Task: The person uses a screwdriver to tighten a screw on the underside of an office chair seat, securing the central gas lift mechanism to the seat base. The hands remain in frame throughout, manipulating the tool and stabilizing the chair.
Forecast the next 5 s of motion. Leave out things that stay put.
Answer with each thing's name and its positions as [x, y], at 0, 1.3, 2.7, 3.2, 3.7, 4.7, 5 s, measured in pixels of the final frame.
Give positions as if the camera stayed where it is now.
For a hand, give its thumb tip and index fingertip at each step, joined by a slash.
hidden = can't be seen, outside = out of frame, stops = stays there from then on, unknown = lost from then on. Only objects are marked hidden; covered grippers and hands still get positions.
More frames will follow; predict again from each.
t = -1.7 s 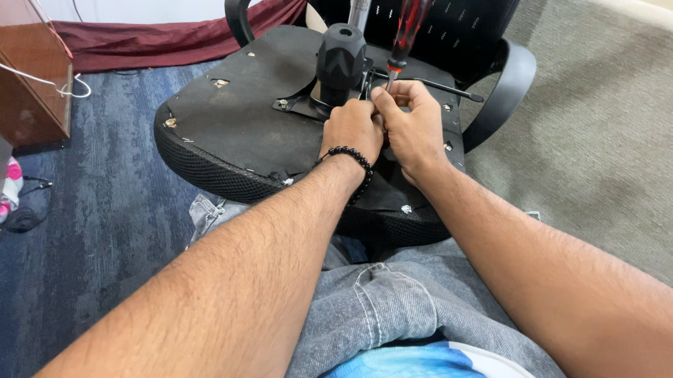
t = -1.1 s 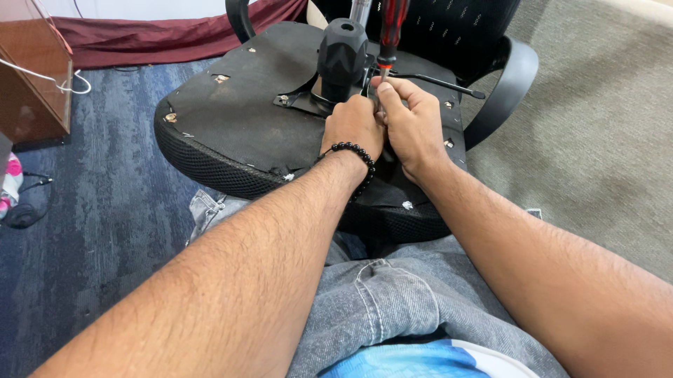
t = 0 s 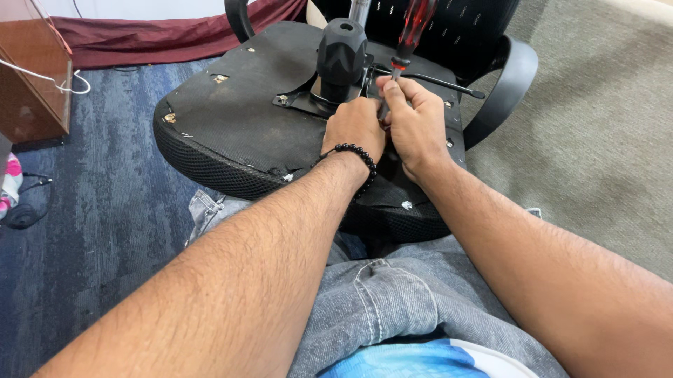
left hand: [379, 122]/[380, 119] [384, 114]/[381, 117] [384, 115]/[378, 119] [383, 117]/[380, 119] [378, 116]/[379, 119] [385, 109]/[379, 119] [382, 110]/[381, 116]
right hand: [386, 82]/[374, 82] [381, 89]/[384, 95] [380, 91]/[385, 96] [381, 89]/[383, 94] [384, 87]/[382, 93] [386, 87]/[380, 84] [385, 88]/[380, 87]

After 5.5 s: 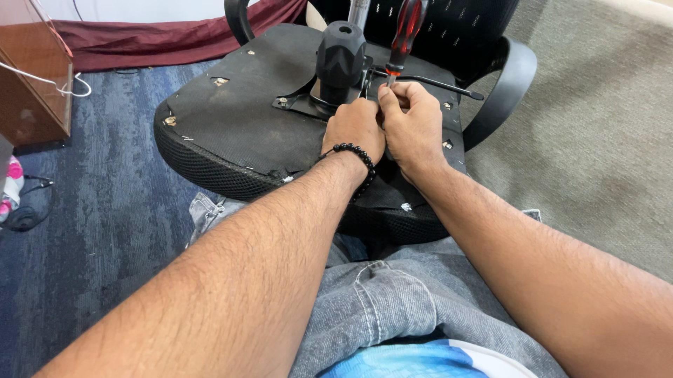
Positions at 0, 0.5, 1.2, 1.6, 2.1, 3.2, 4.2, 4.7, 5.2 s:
red and black screwdriver: [396, 61] [397, 61] [390, 59] [394, 60] [395, 58] [406, 64] [414, 63] [411, 65] [406, 64]
left hand: [375, 123]/[378, 121] [376, 116]/[379, 119] [384, 106]/[376, 118] [377, 116]/[375, 119] [376, 117]/[377, 119] [386, 114]/[379, 116] [383, 122]/[380, 117] [383, 119]/[381, 118] [379, 117]/[379, 115]
right hand: [383, 89]/[379, 94] [383, 90]/[381, 95] [380, 94]/[372, 91] [380, 94]/[376, 94] [380, 93]/[377, 94] [387, 84]/[383, 87] [407, 72]/[386, 82] [397, 83]/[385, 79] [381, 91]/[383, 83]

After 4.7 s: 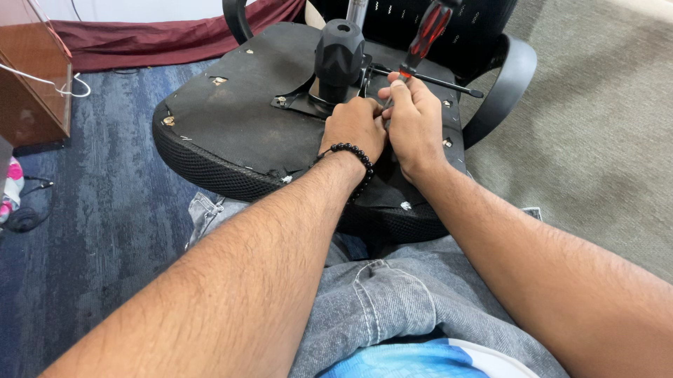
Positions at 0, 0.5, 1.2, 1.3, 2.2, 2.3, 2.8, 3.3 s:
red and black screwdriver: [411, 63] [406, 62] [401, 62] [401, 62] [395, 57] stops
right hand: [398, 81]/[385, 77] [381, 89]/[383, 82] [381, 90]/[390, 93] [380, 90]/[389, 93] [383, 88]/[373, 90] stops

